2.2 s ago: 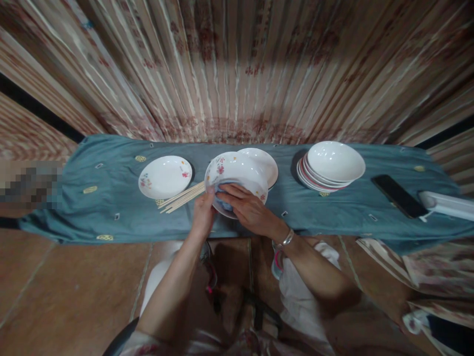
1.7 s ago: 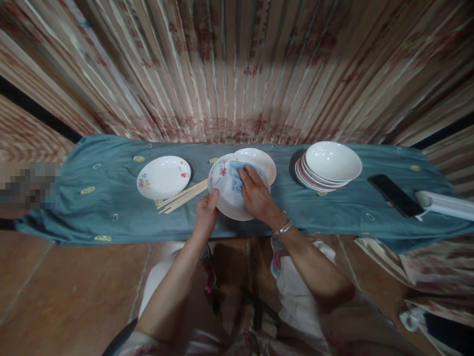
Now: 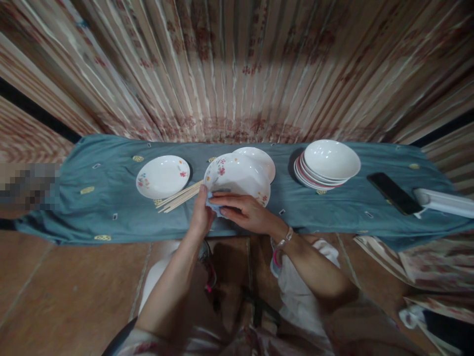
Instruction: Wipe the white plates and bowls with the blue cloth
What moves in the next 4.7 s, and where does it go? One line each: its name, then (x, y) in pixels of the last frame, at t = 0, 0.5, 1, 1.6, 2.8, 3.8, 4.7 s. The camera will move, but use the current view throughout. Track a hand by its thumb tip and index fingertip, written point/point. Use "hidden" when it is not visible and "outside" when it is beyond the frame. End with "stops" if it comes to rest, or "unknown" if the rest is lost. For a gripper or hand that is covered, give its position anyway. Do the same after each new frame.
white floral deep plate: (237, 185) (229, 183) (223, 182) (222, 180) (229, 186) (232, 172) (232, 178)
blue cloth: (216, 202) (228, 214) (239, 197) (247, 180) (259, 191) (262, 185) (261, 186)
left hand: (203, 184)/(219, 180) (204, 184)/(214, 185) (197, 183)/(206, 184) (193, 181)/(200, 173) (194, 183)/(209, 180) (228, 203)/(228, 196) (219, 199)/(219, 190)
right hand: (221, 212)/(207, 204) (231, 222)/(215, 213) (246, 213)/(228, 207) (250, 196)/(243, 182) (251, 188)/(252, 192) (252, 180)/(250, 181) (253, 180)/(251, 181)

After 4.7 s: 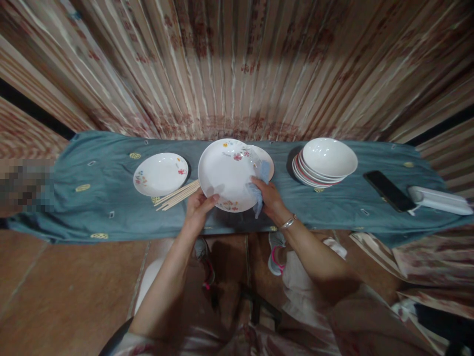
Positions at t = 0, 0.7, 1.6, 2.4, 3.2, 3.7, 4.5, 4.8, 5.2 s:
white floral deep plate: (230, 175) (229, 170) (227, 177) (233, 168) (221, 165) (222, 165) (220, 161) (223, 162) (226, 166)
blue cloth: (260, 184) (258, 185) (258, 187) (259, 186) (263, 171) (250, 176) (247, 176) (246, 177) (249, 178)
left hand: (218, 196)/(218, 188) (234, 199)/(230, 190) (215, 203)/(215, 191) (235, 196)/(228, 182) (222, 193)/(217, 182) (223, 193)/(218, 178) (221, 195)/(213, 177) (222, 198)/(215, 181) (221, 200)/(218, 187)
right hand: (251, 178)/(249, 179) (249, 178)/(246, 177) (249, 180)/(246, 181) (254, 174)/(249, 172) (256, 173)/(253, 162) (253, 175)/(258, 161) (246, 182)/(250, 194) (244, 185)/(240, 183) (244, 186)/(243, 185)

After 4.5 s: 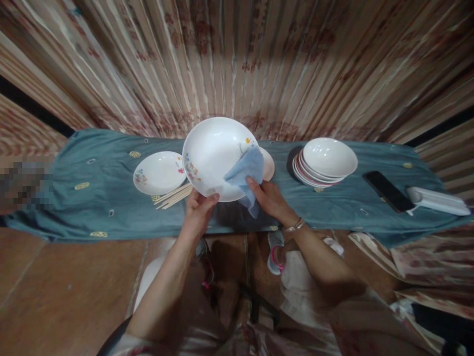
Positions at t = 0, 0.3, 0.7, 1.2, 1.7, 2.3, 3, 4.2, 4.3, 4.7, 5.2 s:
white floral deep plate: (221, 159) (224, 161) (226, 165) (227, 171) (229, 172) (229, 166) (228, 171) (230, 166) (230, 168) (228, 171) (226, 175)
blue cloth: (247, 175) (246, 176) (250, 177) (255, 177) stops
left hand: (222, 194)/(214, 176) (223, 197)/(216, 179) (222, 199)/(218, 186) (217, 202)/(216, 190) (215, 195)/(217, 183) (234, 198)/(229, 187) (222, 203)/(220, 193) (235, 199)/(228, 188) (232, 200)/(227, 188) (221, 200)/(221, 191) (213, 199)/(218, 192)
right hand: (247, 181)/(251, 193) (244, 184)/(241, 182) (244, 185)/(243, 183) (250, 180)/(248, 182) stops

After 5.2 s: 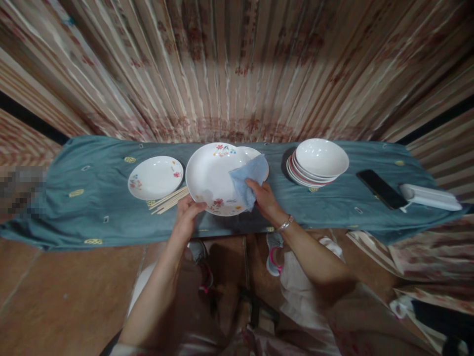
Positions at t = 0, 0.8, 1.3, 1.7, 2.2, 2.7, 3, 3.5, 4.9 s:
white floral deep plate: (219, 179) (222, 172) (220, 175) (219, 179) (231, 178) (239, 189) (243, 186) (243, 188) (251, 182)
blue cloth: (249, 178) (249, 179) (248, 179) (248, 178) (258, 170) (263, 169) (286, 159) (250, 170) (265, 155)
left hand: (206, 203)/(211, 196) (227, 202)/(220, 193) (217, 204)/(213, 194) (208, 205)/(210, 196) (219, 207)/(199, 173) (242, 221)/(253, 218) (248, 217)/(258, 214) (245, 203)/(246, 198) (247, 199)/(248, 195)
right hand: (247, 180)/(243, 182) (246, 180)/(242, 179) (245, 180)/(242, 181) (247, 179)/(243, 180) (258, 171)/(255, 172) (264, 171)/(258, 175) (285, 161)/(278, 160) (238, 210)/(244, 166) (268, 172)/(269, 147)

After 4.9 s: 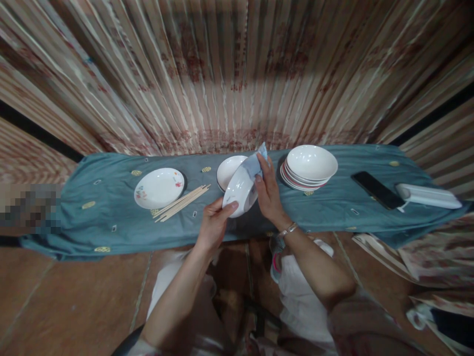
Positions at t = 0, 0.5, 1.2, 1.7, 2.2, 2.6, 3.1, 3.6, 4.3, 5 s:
white floral deep plate: (243, 188) (242, 185) (243, 206) (244, 208) (245, 208) (244, 212) (244, 207) (239, 201) (245, 195) (247, 199)
blue cloth: (255, 163) (263, 163) (252, 177) (246, 178) (251, 174) (239, 182) (256, 173) (259, 172) (265, 167) (262, 165)
left hand: (239, 203)/(241, 200) (236, 202)/(236, 195) (243, 212)/(240, 204) (244, 213)/(242, 212) (245, 215)/(244, 217) (248, 216)/(245, 218) (242, 216)/(240, 219) (238, 210)/(239, 209) (249, 216)/(244, 221) (253, 220)/(244, 227)
right hand: (258, 179)/(258, 156) (268, 170)/(261, 158) (251, 180)/(248, 168) (252, 190)/(240, 173) (256, 183)/(247, 167) (246, 199)/(233, 181) (260, 179)/(250, 178) (261, 177)/(250, 180) (265, 180)/(257, 166) (264, 174)/(255, 165)

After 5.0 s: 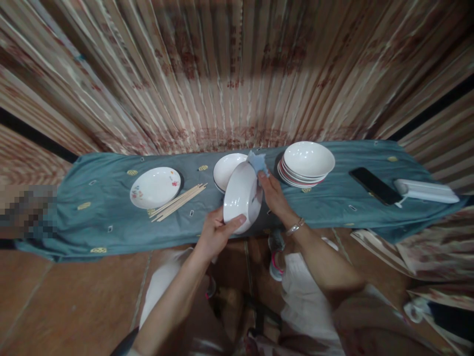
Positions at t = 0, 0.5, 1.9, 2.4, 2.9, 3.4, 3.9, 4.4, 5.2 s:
white floral deep plate: (242, 198) (236, 193) (241, 218) (242, 212) (244, 214) (247, 212) (245, 215) (247, 214) (235, 200)
blue cloth: (258, 163) hidden (246, 178) (241, 184) (237, 188) (249, 174) (238, 186) (248, 175) (252, 172)
left hand: (248, 218)/(240, 226) (239, 212)/(237, 212) (230, 209)/(233, 203) (239, 215)/(239, 206) (242, 219)/(243, 210) (245, 222)/(248, 212) (244, 222)/(245, 214) (247, 225)/(248, 218) (230, 213)/(231, 203)

